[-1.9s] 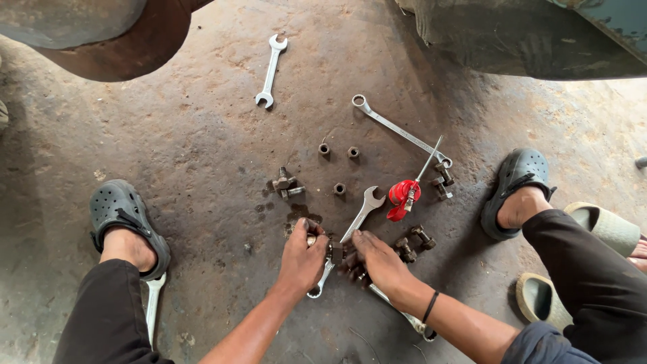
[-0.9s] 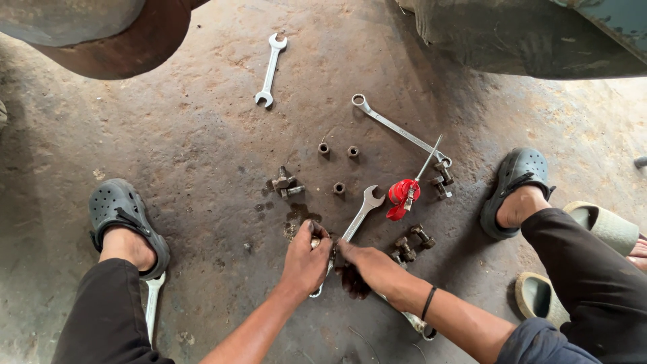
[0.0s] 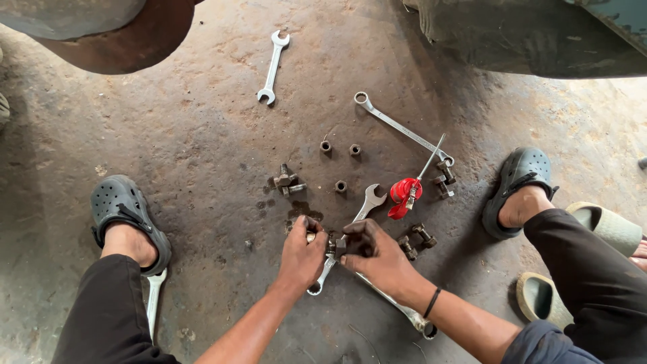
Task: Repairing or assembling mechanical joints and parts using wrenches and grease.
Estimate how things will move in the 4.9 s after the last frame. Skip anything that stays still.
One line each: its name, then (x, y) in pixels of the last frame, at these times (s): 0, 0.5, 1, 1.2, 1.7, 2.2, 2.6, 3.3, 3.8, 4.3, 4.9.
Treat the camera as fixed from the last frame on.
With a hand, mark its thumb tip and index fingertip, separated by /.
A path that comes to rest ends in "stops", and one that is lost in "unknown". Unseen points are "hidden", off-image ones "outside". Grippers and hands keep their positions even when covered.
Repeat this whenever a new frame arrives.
large offset ring wrench: (386, 297) (386, 297) (386, 297) (386, 297) (386, 297) (307, 301) hidden hidden hidden outside hidden
long combination wrench: (310, 239) (311, 239) (312, 239) (312, 239) (303, 242) (272, 280) (271, 283) (253, 305) (254, 290) (211, 251) (215, 257)
dark hex bolt: (328, 244) (328, 245) (329, 246) (329, 245) (320, 248) (302, 235) (290, 222) (295, 230) (287, 217) hidden hidden
dark hex nut: (339, 246) (338, 249) (338, 251) (338, 249) (330, 252) (313, 238) (300, 225) (305, 230) hidden hidden hidden
left hand: (322, 233)/(319, 232) (322, 232)/(318, 232) (325, 235)/(322, 234) (324, 234)/(320, 233) (316, 233)/(309, 232) (297, 224)/(304, 222) (291, 208)/(298, 213) (294, 212)/(299, 223) (281, 202)/(286, 203) (255, 196)/(251, 197) (295, 231)/(285, 223)
right hand: (341, 259)/(344, 234) (361, 232)/(349, 246) (361, 229)/(344, 247) (344, 242)/(342, 242) (356, 248)/(368, 252) (326, 269)/(336, 262) (332, 235)/(334, 219) (322, 241)/(326, 219) (310, 236)/(315, 219) (263, 299)/(275, 280) (383, 247)/(376, 233)

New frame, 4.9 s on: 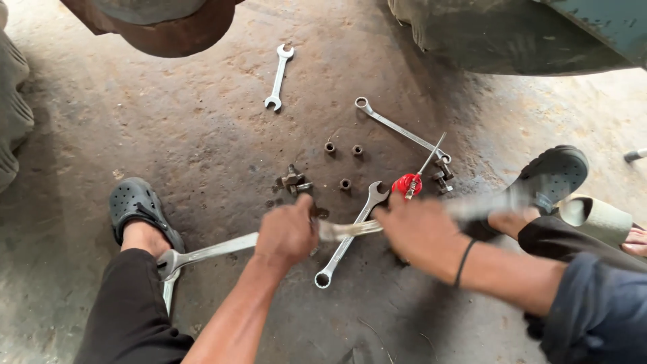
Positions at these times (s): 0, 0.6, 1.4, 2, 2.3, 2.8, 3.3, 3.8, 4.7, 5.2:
large offset ring wrench: (420, 217) (404, 209) (339, 257) (404, 167) (371, 225) (403, 200) (372, 217) (351, 274) (398, 274) (398, 274)
long combination wrench: (241, 244) (300, 292) (250, 188) (281, 255) (323, 254) (230, 231) (318, 260) (283, 230) (311, 208) (319, 208)
dark hex bolt: hidden (334, 242) (264, 180) hidden hidden hidden hidden (318, 207) (328, 212) (352, 219)
dark hex nut: hidden hidden hidden hidden hidden hidden hidden hidden (338, 214) (362, 223)
left hand: (313, 220)/(304, 213) (342, 230)/(345, 227) (259, 158)/(256, 174) (356, 232)/(345, 218) (328, 161)/(329, 175) (294, 180)/(285, 174) (334, 185)/(329, 180) (323, 186)/(322, 196) (323, 191)/(325, 204) (351, 201)/(349, 213)
right hand: (397, 230)/(389, 219) (386, 208)/(392, 195) (312, 261)/(325, 260) (394, 162)/(394, 154) (353, 244)/(354, 242) (392, 220)/(393, 198) (349, 232)/(347, 220) (331, 261)/(345, 279) (358, 213)/(349, 238) (378, 215)/(376, 223)

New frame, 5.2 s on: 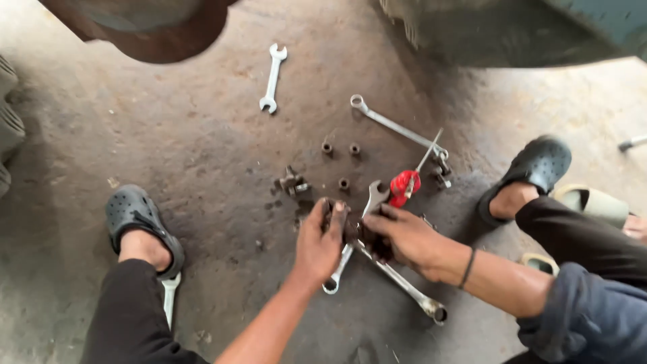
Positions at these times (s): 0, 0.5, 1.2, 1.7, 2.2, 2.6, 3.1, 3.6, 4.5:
long combination wrench: (308, 213) (317, 214) (320, 219) (323, 218) (321, 216) (321, 211) (322, 215) stops
dark hex bolt: (343, 223) (335, 211) (343, 219) (347, 219) (347, 219) (346, 218) (344, 218) (345, 219) (347, 223)
dark hex nut: (353, 226) (347, 212) (356, 220) (361, 222) (365, 218) (363, 218) (361, 218) (360, 218) (362, 227)
left hand: (340, 206)/(339, 217) (328, 199)/(328, 207) (331, 202)/(327, 209) (335, 205)/(330, 210) (331, 202)/(329, 211) (332, 202)/(329, 208) (333, 202)/(329, 208) (333, 203)/(330, 208) (337, 206)/(335, 212)
right hand: (368, 217)/(366, 225) (358, 208)/(362, 193) (367, 206)/(366, 200) (366, 218)/(360, 228) (375, 224)/(368, 199) (373, 202)/(364, 207) (374, 191)/(366, 212) (366, 222)/(362, 205) (368, 202)/(360, 208)

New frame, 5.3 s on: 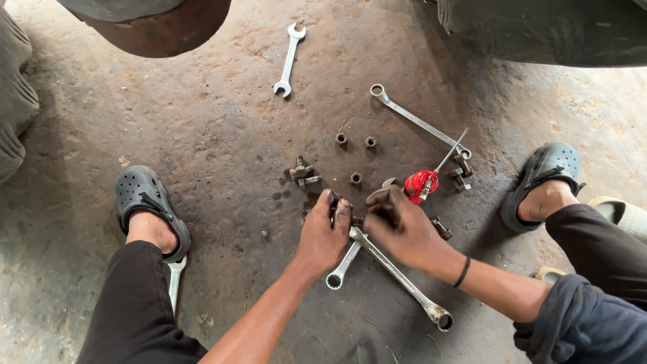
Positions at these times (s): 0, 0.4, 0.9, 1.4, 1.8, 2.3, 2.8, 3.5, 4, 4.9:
long combination wrench: (333, 214) (334, 215) (332, 215) (331, 214) (332, 217) (333, 217) (336, 216) (330, 213) (325, 218) (273, 219)
dark hex bolt: (355, 220) (354, 221) (353, 221) (353, 221) (353, 223) (356, 224) (357, 224) (359, 216) (412, 262) (411, 246)
dark hex nut: (370, 223) (369, 222) (365, 225) (365, 225) (366, 228) (367, 230) (369, 227) (372, 217) (417, 269) (415, 259)
left hand: (347, 202)/(341, 207) (346, 202)/(342, 206) (347, 203)/(342, 208) (347, 204)/(342, 209) (347, 206)/(342, 210) (347, 206)/(342, 210) (347, 207)/(343, 211) (343, 200)/(340, 205) (345, 213)/(334, 201) (284, 197)/(292, 211)
right hand: (368, 221)/(370, 205) (372, 212)/(364, 229) (368, 211)/(365, 216) (372, 207)/(368, 234) (356, 237)/(369, 247) (363, 222)/(368, 233) (363, 213)/(367, 236) (371, 202)/(363, 223) (398, 259)/(410, 256) (333, 239)/(337, 227)

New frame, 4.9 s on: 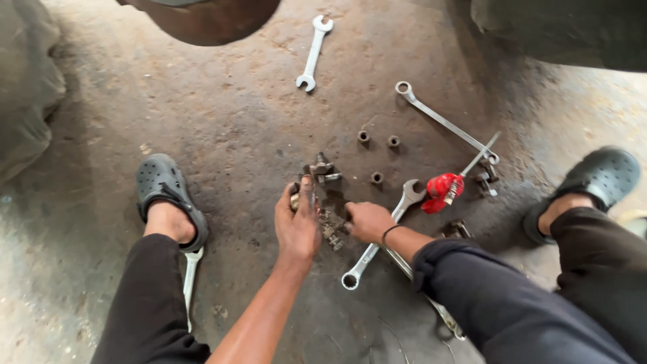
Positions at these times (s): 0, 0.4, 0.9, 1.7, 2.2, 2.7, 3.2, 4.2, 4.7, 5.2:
long combination wrench: (295, 203) (294, 202) (284, 199) (294, 218) (306, 215) (306, 209) (304, 216) (349, 263) (353, 257) (357, 198)
steel hex bolt: (329, 178) (329, 178) (320, 168) (317, 163) (348, 162) (340, 147) (339, 174) (404, 205) (401, 202) (416, 208)
steel hex nut: (376, 178) (376, 178) (376, 178) hidden hidden hidden (348, 171) (406, 211) stops
left hand: (307, 181)/(314, 195) (302, 179)/(311, 196) (290, 176)/(302, 189) (275, 152)/(293, 165) (318, 157)/(321, 167) (315, 164)/(315, 175) (322, 165)/(322, 170) (371, 186)/(367, 188) (368, 183)/(366, 185) (378, 182)/(370, 189)
right hand: (349, 227)/(354, 216) (324, 251)/(324, 230) (326, 190)/(330, 170) (332, 182)/(321, 166) (343, 181)/(336, 159) (375, 176)/(367, 155) (342, 181)/(337, 165) (416, 227)/(414, 203) (408, 217)/(410, 193) (415, 185)/(403, 212)

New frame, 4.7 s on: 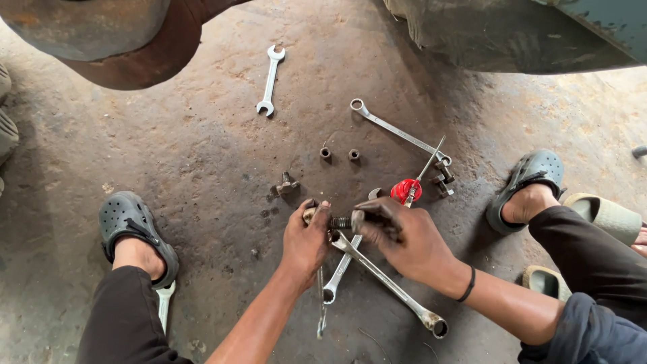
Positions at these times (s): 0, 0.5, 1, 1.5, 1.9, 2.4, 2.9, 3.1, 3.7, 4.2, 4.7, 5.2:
long combination wrench: (319, 278) (316, 220) (314, 275) (311, 281) (312, 282) (310, 281) (306, 270) (309, 278) (307, 287) (332, 268) (329, 268) (323, 276)
steel hex bolt: (339, 222) (344, 224) (339, 227) (341, 239) (340, 238) (340, 240) (323, 224) (331, 232) (342, 244) (347, 237) (345, 244) (341, 235)
steel hex nut: (358, 221) (363, 226) (358, 228) (359, 241) (356, 239) (357, 242) (339, 225) (350, 236) (360, 245) (376, 229) (371, 236) (363, 228)
left hand: (326, 205)/(326, 206) (333, 203)/(327, 210) (328, 210)/(324, 214) (334, 219)/(333, 229) (331, 219)/(330, 227) (332, 221)/(331, 228) (316, 208)/(318, 216) (324, 216)/(322, 218) (337, 223)/(327, 217) (346, 220)/(339, 215) (348, 224)/(335, 221) (341, 217)/(331, 213)
right hand: (360, 233)/(360, 211) (368, 202)/(361, 228) (373, 206)/(357, 220) (364, 234)/(364, 226) (370, 224)/(363, 230) (361, 242)/(358, 237) (387, 199)/(386, 195) (352, 249)/(356, 222) (359, 231)/(363, 216) (369, 242)/(376, 217) (363, 244)/(367, 222) (361, 231)/(368, 221)

